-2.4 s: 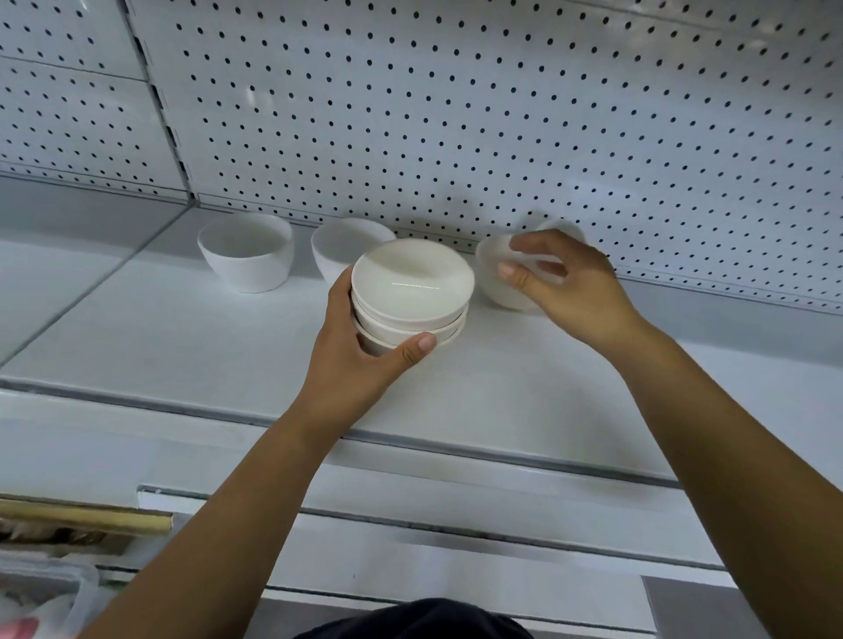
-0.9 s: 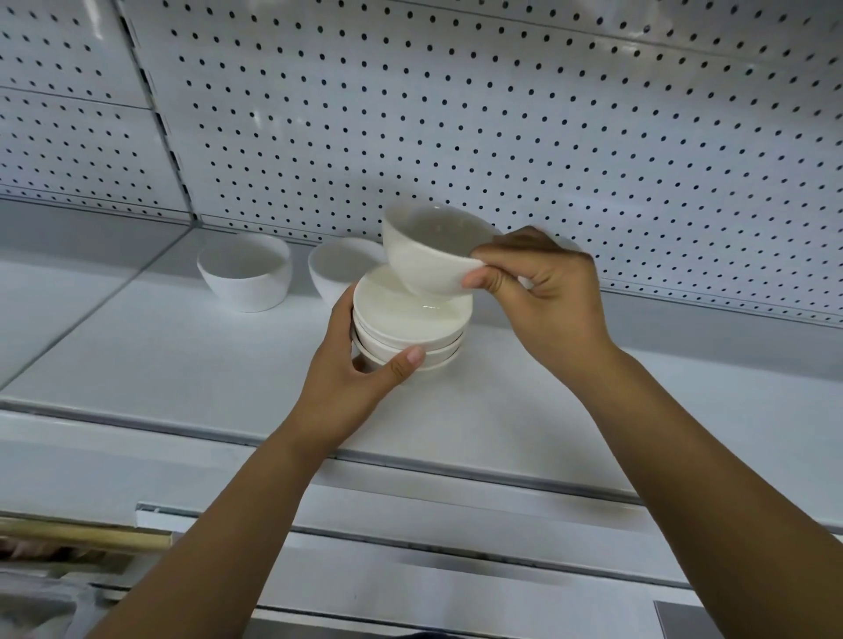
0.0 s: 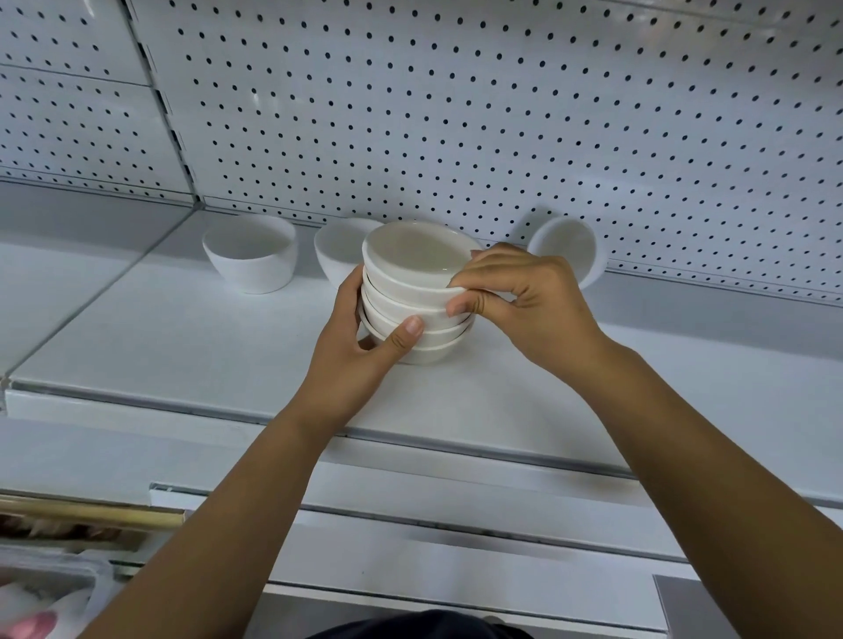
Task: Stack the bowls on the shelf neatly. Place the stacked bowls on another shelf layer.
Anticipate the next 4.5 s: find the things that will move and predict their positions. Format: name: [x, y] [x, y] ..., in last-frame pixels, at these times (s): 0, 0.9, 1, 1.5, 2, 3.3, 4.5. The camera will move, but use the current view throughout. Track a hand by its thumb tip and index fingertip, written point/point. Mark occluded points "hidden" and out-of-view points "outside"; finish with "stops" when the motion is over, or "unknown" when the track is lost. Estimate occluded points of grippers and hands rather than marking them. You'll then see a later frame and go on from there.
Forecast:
stack of cream bowls: [418, 323] [417, 324] [422, 328] [608, 388] outside outside outside
cream ceramic bowl: [421, 261] [426, 261] [430, 264] [624, 315] outside hidden outside
left hand: [417, 317]/[381, 260] [400, 267]/[394, 246] [400, 273]/[399, 248] [614, 336]/[587, 292] outside unknown
right hand: [453, 295]/[451, 298] [419, 359]/[457, 294] [427, 363]/[458, 296] [608, 421]/[650, 338] outside unknown

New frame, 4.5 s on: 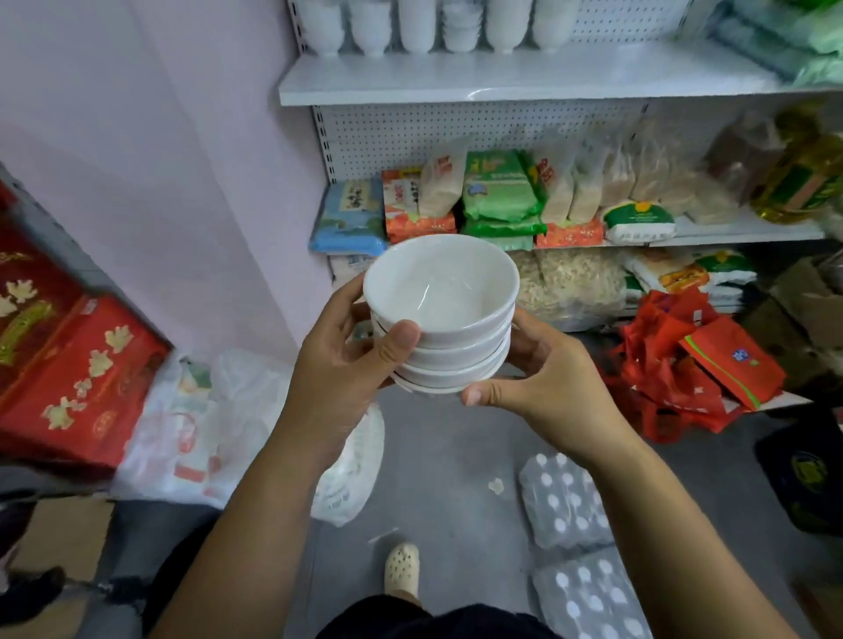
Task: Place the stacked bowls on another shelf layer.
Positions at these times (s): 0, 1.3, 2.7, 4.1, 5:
stack of cream bowls: [445, 360] [577, 99] [624, 47] [596, 36] [598, 29]
cream ceramic bowl: [441, 290] [590, 73] [620, 30] [594, 22] [596, 12]
left hand: [417, 320]/[387, 270] [578, 36]/[566, 39] [637, 5]/[615, 5] [591, 63]/[565, 67] [578, 59]/[565, 67]
right hand: [467, 404]/[480, 307] [585, 108]/[605, 78] [635, 54]/[639, 28] [593, 41]/[616, 11] [593, 36]/[615, 8]

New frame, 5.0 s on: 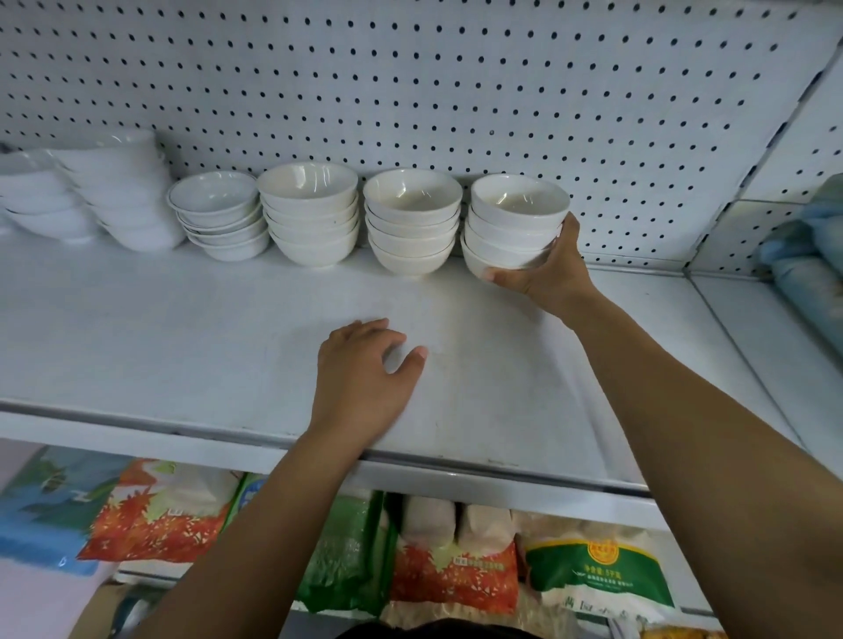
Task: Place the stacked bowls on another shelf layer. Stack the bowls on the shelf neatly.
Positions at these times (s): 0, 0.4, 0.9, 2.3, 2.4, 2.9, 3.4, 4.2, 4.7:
left hand: [420, 345]/[406, 339] [408, 357]/[389, 321] [32, 621]/[6, 560] unknown
right hand: [485, 275]/[547, 215] [485, 284]/[538, 250] [151, 525]/[180, 435] unknown

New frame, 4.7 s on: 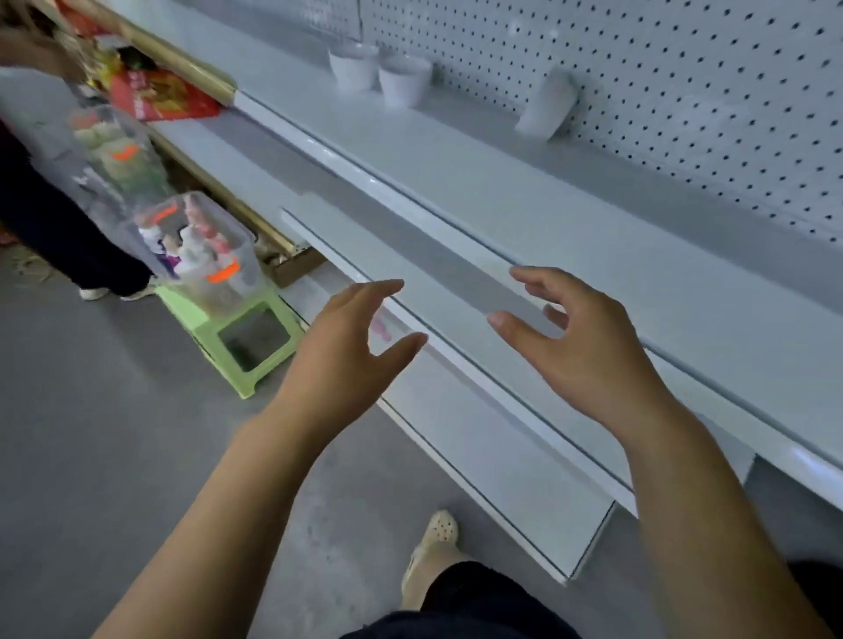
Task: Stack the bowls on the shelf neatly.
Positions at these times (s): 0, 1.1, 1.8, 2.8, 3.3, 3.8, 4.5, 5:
small white bowl: [353, 66] [353, 66] [353, 66] [366, 90] [370, 106] [363, 94] [383, 96] [383, 96]
small white bowl: [404, 80] [404, 80] [405, 83] [401, 52] [380, 74] [376, 69] [396, 74] [397, 74]
left hand: [425, 333]/[402, 279] [335, 82]/[324, 69] [336, 64]/[336, 52] [340, 83]/[346, 61] [345, 84]/[355, 69] [343, 62]/[353, 44] [374, 81]/[378, 48] [374, 83]/[376, 46]
right hand: [495, 310]/[507, 269] [380, 116]/[399, 101] [364, 80]/[410, 63] [367, 51]/[413, 39] [349, 65]/[399, 48] [344, 61]/[404, 40] [499, 137]/[560, 74] [491, 110]/[547, 85]

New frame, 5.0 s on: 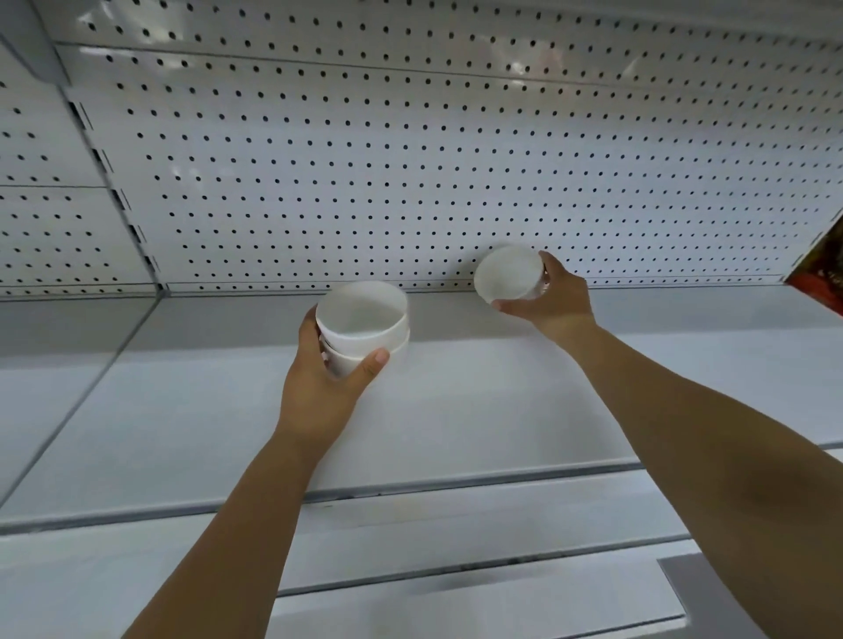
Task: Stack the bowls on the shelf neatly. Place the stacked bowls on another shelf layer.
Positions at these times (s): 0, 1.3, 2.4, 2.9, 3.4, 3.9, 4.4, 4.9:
small white bowl: [365, 353] [368, 364] [370, 366] [474, 393] outside outside outside outside
small white bowl: [362, 316] [365, 332] [369, 337] [495, 363] outside outside outside outside
small white bowl: [510, 275] [369, 281] [367, 295] [477, 311] outside outside outside outside
left hand: [383, 352]/[334, 301] [373, 344]/[330, 297] [346, 304]/[338, 289] [472, 329]/[445, 305] outside outside outside outside
right hand: [497, 303]/[531, 259] [372, 290]/[381, 261] [384, 377]/[398, 312] [494, 405]/[505, 327] outside outside outside outside

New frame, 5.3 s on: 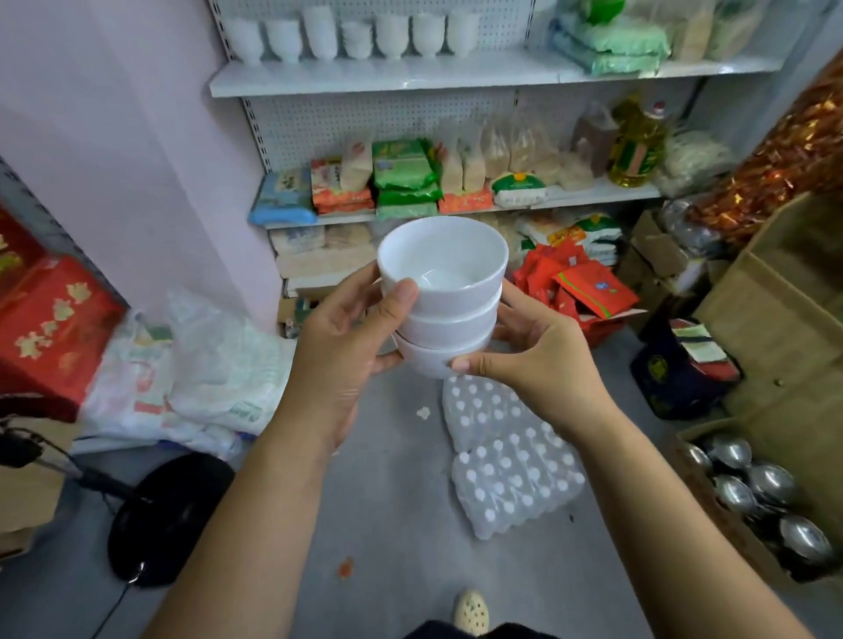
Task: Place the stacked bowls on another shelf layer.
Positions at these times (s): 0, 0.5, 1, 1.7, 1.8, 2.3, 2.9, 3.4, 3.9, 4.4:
small white bowl: [444, 358] [419, 228] [381, 128] [414, 77] [414, 75] [422, 50] [450, 46] [482, 53] [488, 48] [496, 49]
small white bowl: [445, 328] [420, 211] [383, 114] [415, 65] [415, 64] [425, 41] [452, 38] [484, 45] [489, 43] [498, 41]
small white bowl: [443, 265] [418, 173] [384, 85] [417, 42] [416, 42] [428, 20] [456, 21] [487, 29] [491, 28] [500, 26]
left hand: [407, 288]/[403, 261] [400, 168]/[391, 169] [364, 75]/[364, 79] [404, 38]/[399, 44] [405, 40]/[399, 45] [416, 20]/[413, 23] [446, 24]/[444, 24] [480, 32]/[475, 31] [484, 29]/[480, 17] [493, 27]/[488, 24]
right hand: [457, 369]/[480, 274] [428, 243]/[441, 189] [389, 142]/[404, 108] [420, 87]/[431, 61] [421, 85]/[431, 59] [427, 58]/[440, 33] [454, 53]/[467, 29] [487, 61]/[494, 38] [482, 60]/[508, 35] [490, 55]/[505, 41]

